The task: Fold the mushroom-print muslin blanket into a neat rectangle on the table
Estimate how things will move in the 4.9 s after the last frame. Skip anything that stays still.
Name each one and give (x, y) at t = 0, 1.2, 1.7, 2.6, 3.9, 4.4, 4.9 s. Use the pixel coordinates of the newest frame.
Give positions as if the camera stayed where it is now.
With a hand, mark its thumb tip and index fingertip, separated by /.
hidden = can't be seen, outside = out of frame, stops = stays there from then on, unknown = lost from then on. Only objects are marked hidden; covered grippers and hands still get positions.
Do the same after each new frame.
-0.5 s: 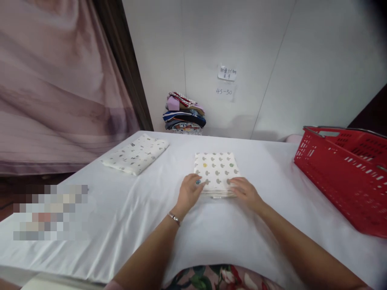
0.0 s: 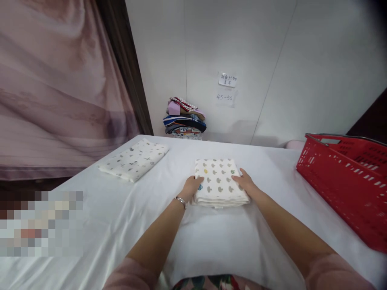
mushroom-print muslin blanket: (218, 180) (198, 166) stops
left hand: (202, 179)/(200, 180) (179, 184)/(177, 177) (176, 185)/(176, 183) stops
right hand: (232, 176)/(237, 167) (205, 183)/(200, 182) (183, 181)/(178, 179) (182, 183)/(178, 181) (182, 181)/(178, 179) (183, 180)/(179, 179) (184, 179)/(180, 178)

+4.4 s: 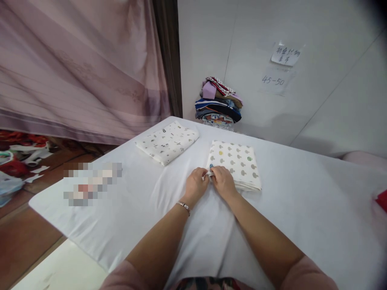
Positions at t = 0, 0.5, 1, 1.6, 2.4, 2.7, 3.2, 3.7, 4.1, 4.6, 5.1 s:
right hand: (214, 174)/(210, 172) (215, 174)/(210, 172) (214, 175)/(210, 173) (213, 176)/(209, 173) (214, 173)/(209, 173) (216, 176)/(211, 178) (213, 175)/(210, 177) (213, 176)/(208, 177) (212, 175)/(207, 177) (217, 179)/(210, 173) (266, 196)/(264, 186)

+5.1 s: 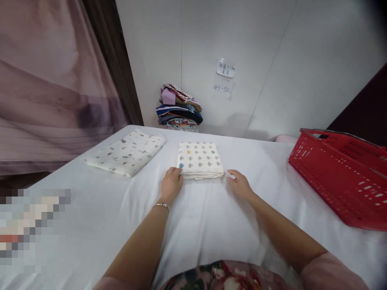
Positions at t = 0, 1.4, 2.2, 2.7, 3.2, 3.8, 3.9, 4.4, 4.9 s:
right hand: (229, 177)/(227, 171) (226, 171)/(223, 174) (225, 173)/(225, 175) (225, 173)/(225, 175) (216, 172)/(212, 173) (213, 171)/(213, 176) (214, 171)/(212, 174) (217, 171)/(214, 172) (224, 173)/(222, 171)

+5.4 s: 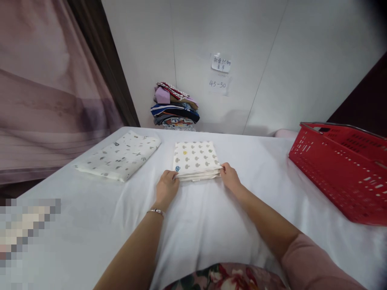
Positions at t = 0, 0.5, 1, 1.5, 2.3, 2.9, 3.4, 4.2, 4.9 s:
mushroom-print muslin blanket: (197, 159) (197, 158) (196, 158) (194, 160) (195, 159) (197, 160) (209, 175) (207, 185) (209, 183)
left hand: (175, 178)/(178, 174) (175, 178)/(178, 174) (175, 178)/(178, 175) (174, 179)/(178, 176) (183, 161)/(182, 157) (180, 160)/(175, 156) (203, 186)/(205, 187) (197, 191)/(196, 194) (182, 174)/(178, 173)
right hand: (223, 168)/(220, 168) (221, 169)/(218, 169) (222, 170)/(220, 170) (207, 173)/(204, 160) (195, 154)/(200, 146) (207, 154)/(210, 149) (217, 160)/(216, 149) (204, 167)/(203, 159) (215, 165)/(217, 162)

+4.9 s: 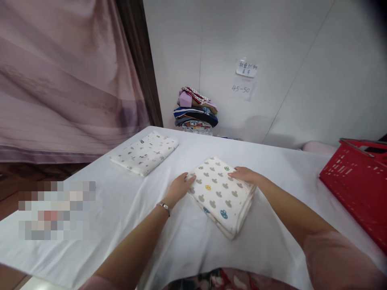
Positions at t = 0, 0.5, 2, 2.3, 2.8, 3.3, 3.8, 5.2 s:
mushroom-print muslin blanket: (220, 192) (210, 175) stops
left hand: (194, 178)/(191, 175) (188, 170)/(183, 167) (229, 185)/(227, 185) (230, 185)/(229, 186) (231, 188)/(230, 188) (230, 187)/(230, 189) (231, 187)/(229, 188) (232, 189)/(230, 185)
right hand: (228, 174)/(231, 170) (221, 161)/(225, 155) (234, 185)/(236, 190) (234, 185)/(236, 189) (234, 184)/(236, 189) (234, 186)/(236, 189) (235, 186)/(238, 189) (236, 185)/(239, 191)

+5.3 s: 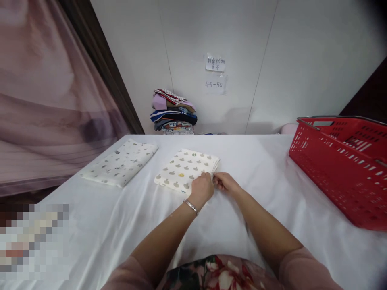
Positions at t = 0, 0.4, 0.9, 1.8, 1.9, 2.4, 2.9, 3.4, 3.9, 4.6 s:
mushroom-print muslin blanket: (188, 171) (191, 172) (189, 174) (192, 172) (191, 172) (190, 173) (192, 172) (190, 178) (185, 179) (184, 180)
left hand: (209, 183)/(208, 179) (211, 189)/(212, 186) (214, 201)/(214, 193) (157, 182)/(161, 172) (156, 183)/(160, 174) (154, 184)/(159, 175) (180, 174)/(175, 165) (172, 171)/(166, 166) (165, 162)/(159, 158) (179, 191)/(175, 181)
right hand: (214, 173)/(216, 180) (214, 162)/(215, 164) (209, 167)/(208, 157) (197, 201)/(191, 189) (198, 199)/(191, 189) (199, 200)/(189, 190) (199, 200)/(189, 190) (193, 163)/(192, 156) (200, 174)/(205, 174) (183, 171)/(185, 162)

